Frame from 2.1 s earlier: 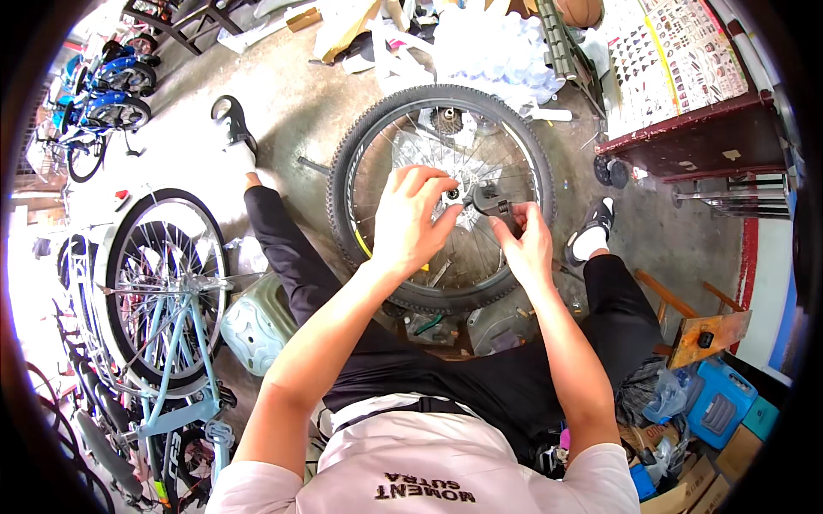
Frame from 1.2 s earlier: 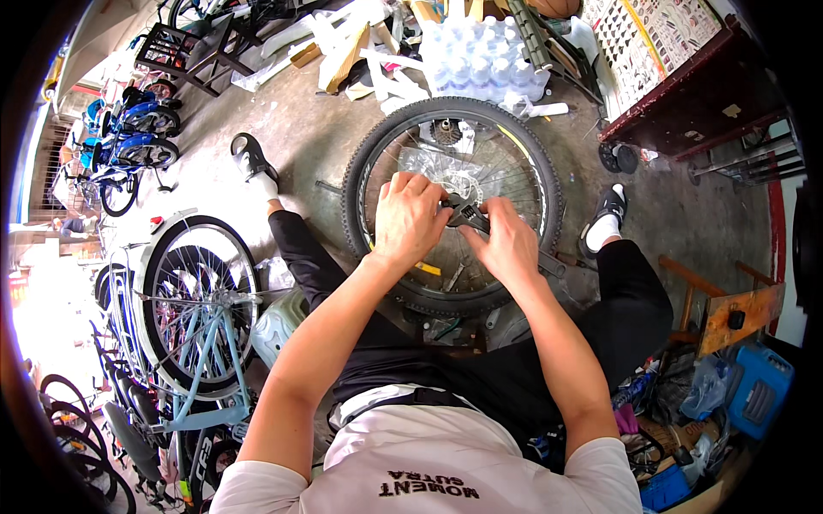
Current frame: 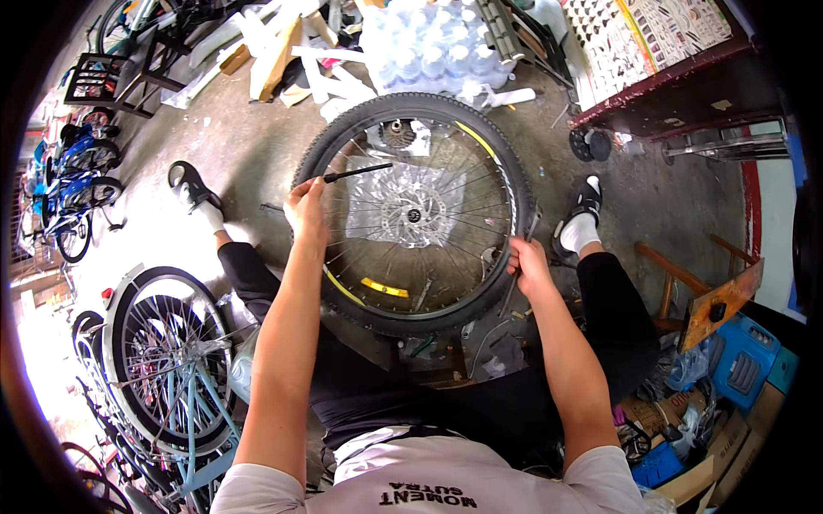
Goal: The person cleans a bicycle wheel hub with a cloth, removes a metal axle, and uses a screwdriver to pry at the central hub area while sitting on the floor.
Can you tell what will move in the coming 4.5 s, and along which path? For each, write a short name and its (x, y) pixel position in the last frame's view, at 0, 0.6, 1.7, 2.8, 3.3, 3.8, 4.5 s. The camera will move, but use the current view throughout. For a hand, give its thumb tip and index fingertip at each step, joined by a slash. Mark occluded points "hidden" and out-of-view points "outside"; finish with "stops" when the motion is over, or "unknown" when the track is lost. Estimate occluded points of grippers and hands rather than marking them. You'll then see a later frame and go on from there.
bicycle wheel with knobby tire and disc rotor: (413, 213) (413, 213) (413, 213) (415, 216) (421, 213) (432, 210) (414, 205)
black metal axle: (356, 171) (319, 188) (351, 191) (354, 163) (322, 143) (292, 147) (299, 183)
adjustable wrench: (525, 251) (721, 226) hidden hidden hidden hidden hidden
left hand: (320, 178)/(319, 181) (273, 206)/(274, 204) (305, 201)/(305, 198) (309, 177)/(311, 178) (268, 165)/(271, 165) (240, 173)/(242, 173) (253, 209)/(254, 206)
right hand: (512, 237)/(514, 240) (709, 228)/(698, 218) (691, 276)/(690, 270) (469, 166)/(474, 168) (466, 165)/(472, 166) (484, 166)/(491, 168) (460, 157)/(466, 157)

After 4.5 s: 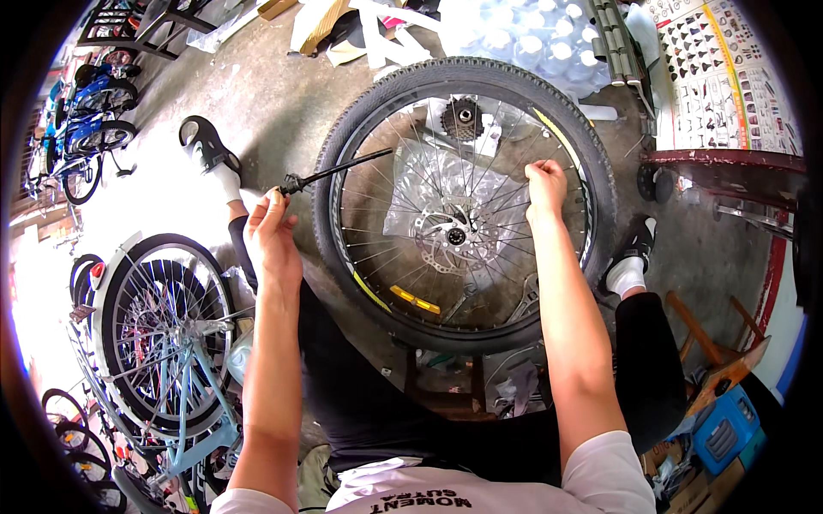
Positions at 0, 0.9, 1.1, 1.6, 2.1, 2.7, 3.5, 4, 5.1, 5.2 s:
bicycle wheel with knobby tire and disc rotor: (463, 209) (455, 211) (452, 217) (445, 228) (444, 228) (437, 228) (435, 229) (432, 231) (443, 219) (446, 219)
black metal axle: (336, 170) (560, 41) (558, 67) hidden hidden (556, 87) (543, 120) hidden hidden hidden
clear plastic spoke guard disc: hidden (540, 108) (540, 108) (540, 108) (540, 108) (506, 114) (511, 143) (525, 160) stops
left hand: (274, 196)/(275, 191) (548, 28)/(551, 16) (554, 69)/(557, 61) (545, 101)/(548, 100) (560, 91)/(564, 90) (555, 84)/(555, 79) (545, 102)/(541, 94) (529, 87)/(528, 85) (369, 261)/(371, 257) (382, 292)/(384, 286)
right hand: (526, 168)/(534, 170) (487, 173)/(493, 174) (484, 175)/(490, 175) (476, 176)/(484, 175) (475, 173)/(484, 172) (470, 173)/(479, 172) (466, 173)/(480, 171) (464, 175)/(477, 172) (489, 171)/(487, 181) (497, 165)/(493, 173)

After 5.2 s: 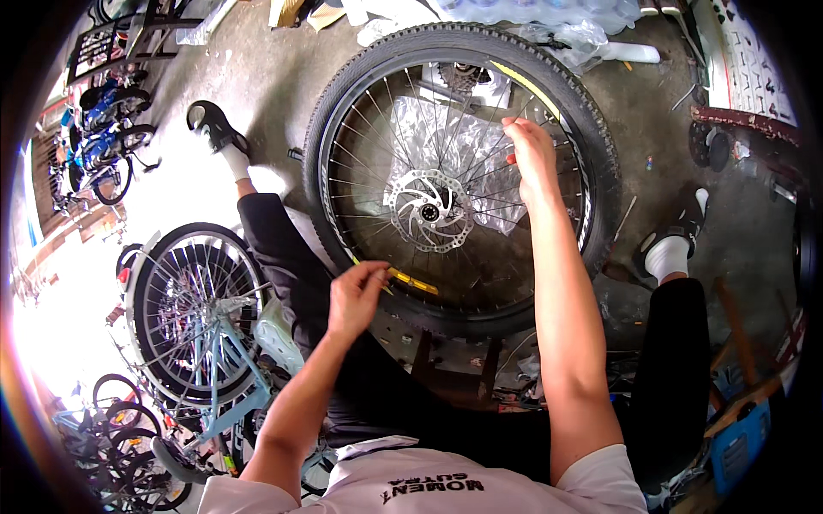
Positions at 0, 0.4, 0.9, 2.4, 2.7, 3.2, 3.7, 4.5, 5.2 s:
bicycle wheel with knobby tire and disc rotor: (459, 184) (465, 177) (463, 161) (460, 153) stops
red-handled screwdriver: (619, 231) hidden hidden (609, 235) (621, 239) (573, 321) (471, 332) (413, 282) (396, 239)
left hand: (380, 271)/(384, 264) (407, 264)/(408, 255) (403, 258)/(405, 251) (426, 304)/(435, 294) (438, 315)/(445, 305) (398, 352)/(406, 336) (287, 429)/(286, 420) (426, 292)/(417, 286) (392, 257)/(385, 240)
right hand: (506, 123)/(504, 132) (528, 106)/(518, 123) (540, 98)/(532, 113) (594, 244)/(606, 249) (606, 231)/(606, 239) (571, 309)/(572, 299) (483, 345)/(514, 328) (467, 382)/(480, 346) (547, 255)/(577, 208)

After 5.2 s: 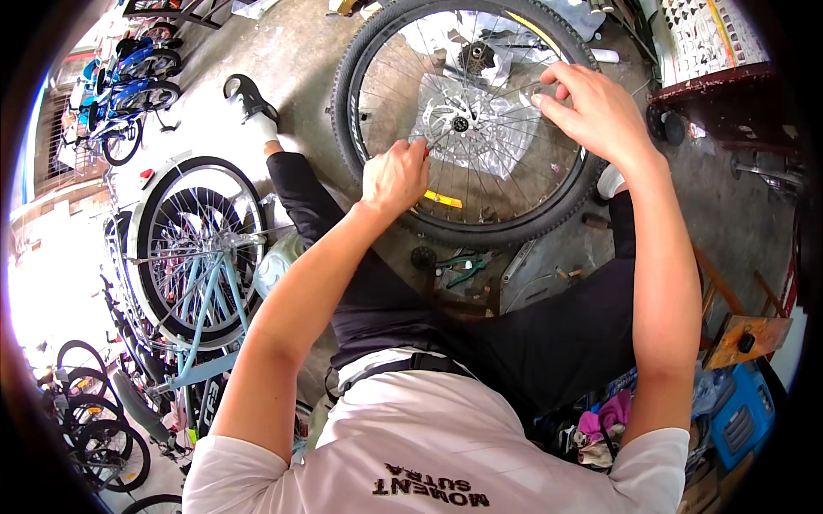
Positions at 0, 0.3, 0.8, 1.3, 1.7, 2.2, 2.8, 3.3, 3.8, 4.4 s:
red-handled screwdriver: (428, 149) (434, 141) (442, 131) (452, 118) (438, 130) (443, 129) (444, 141) (437, 148) (440, 144) (437, 152)
left hand: (424, 162)/(419, 150) (427, 162)/(425, 151) (430, 142)/(426, 144) (436, 122)/(430, 116) (433, 132)/(419, 134) (435, 135)/(422, 139) (437, 150)/(432, 163) (434, 159)/(433, 150) (436, 161)/(435, 148) (439, 166)/(429, 159)
right hand: (543, 100)/(555, 85) (539, 104)/(551, 89) (537, 108)/(547, 90) (538, 108)/(546, 89) (539, 118)/(547, 99) (548, 127)/(554, 109) (540, 130)/(546, 113) (539, 133)/(547, 116) (538, 134)/(546, 118) (534, 138)/(541, 120)

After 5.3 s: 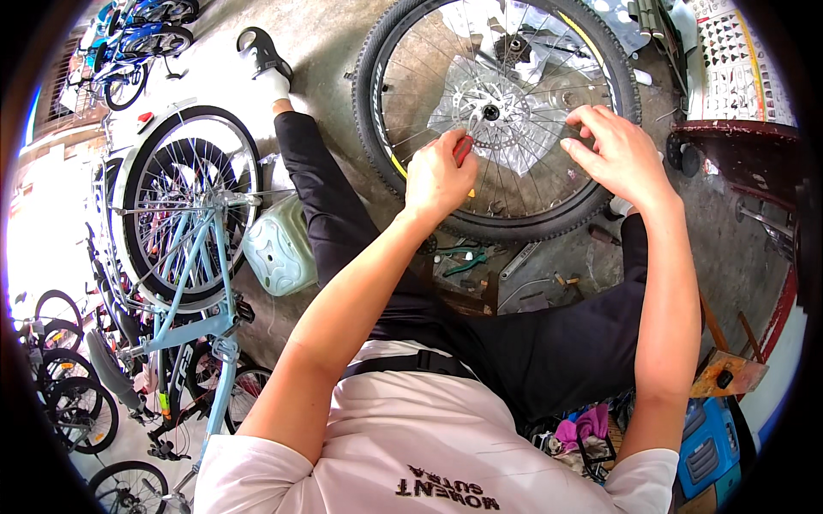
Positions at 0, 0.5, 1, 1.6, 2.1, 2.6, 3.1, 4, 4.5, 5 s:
red-handled screwdriver: (464, 145) (472, 132) (467, 133) (470, 141) (478, 141) (472, 151) (467, 142) (500, 93) (486, 125) (500, 102)
left hand: (470, 155)/(461, 136) (478, 135)/(466, 128) (473, 139)/(466, 126) (471, 151)/(473, 135) (474, 156)/(479, 138) (472, 159)/(474, 139) (471, 150)/(468, 130) (509, 102)/(488, 106) (496, 133)/(477, 127) (511, 123)/(495, 118)
right hand: (570, 144)/(578, 126) (567, 146)/(575, 129) (567, 148)/(574, 129) (567, 147)/(574, 129) (566, 149)/(574, 132) (566, 148)/(573, 131) (568, 148)/(575, 132) (556, 175)/(561, 154) (561, 180)/(567, 158) (561, 179)/(566, 158)

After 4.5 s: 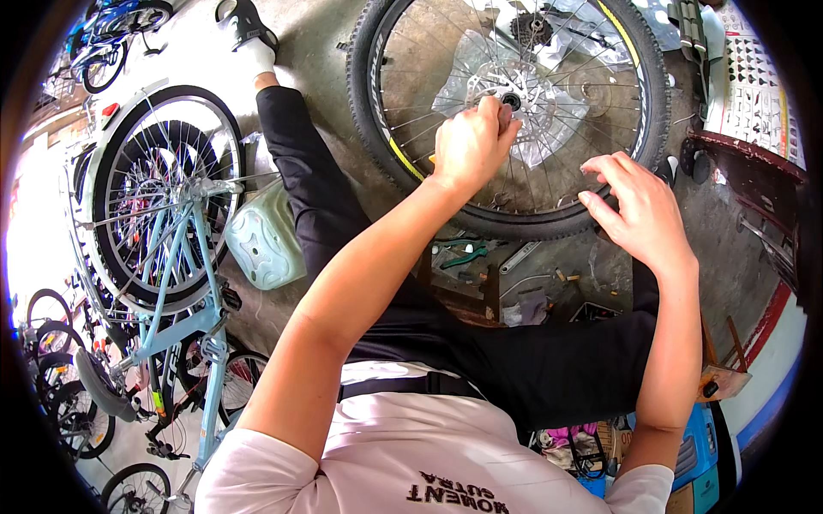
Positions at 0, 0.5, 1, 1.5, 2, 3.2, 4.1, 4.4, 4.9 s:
red-handled screwdriver: (504, 116) (524, 93) (512, 101) (513, 117) (498, 98) (515, 118) (514, 103) (510, 95) (477, 134)
left hand: (515, 126)/(493, 117) (535, 119)/(516, 111) (512, 126)/(501, 117) (523, 132)/(508, 117) (502, 114)/(505, 94) (520, 129)/(507, 114) (526, 112)/(507, 103) (523, 106)/(504, 103) (495, 138)/(472, 120)
right hand: (590, 197)/(599, 172) (590, 194)/(598, 172) (593, 191)/(601, 171) (584, 195)/(591, 175) (585, 196)/(589, 178) (581, 198)/(586, 180) (583, 197)/(590, 172) (582, 196)/(589, 173) (577, 213)/(585, 191)

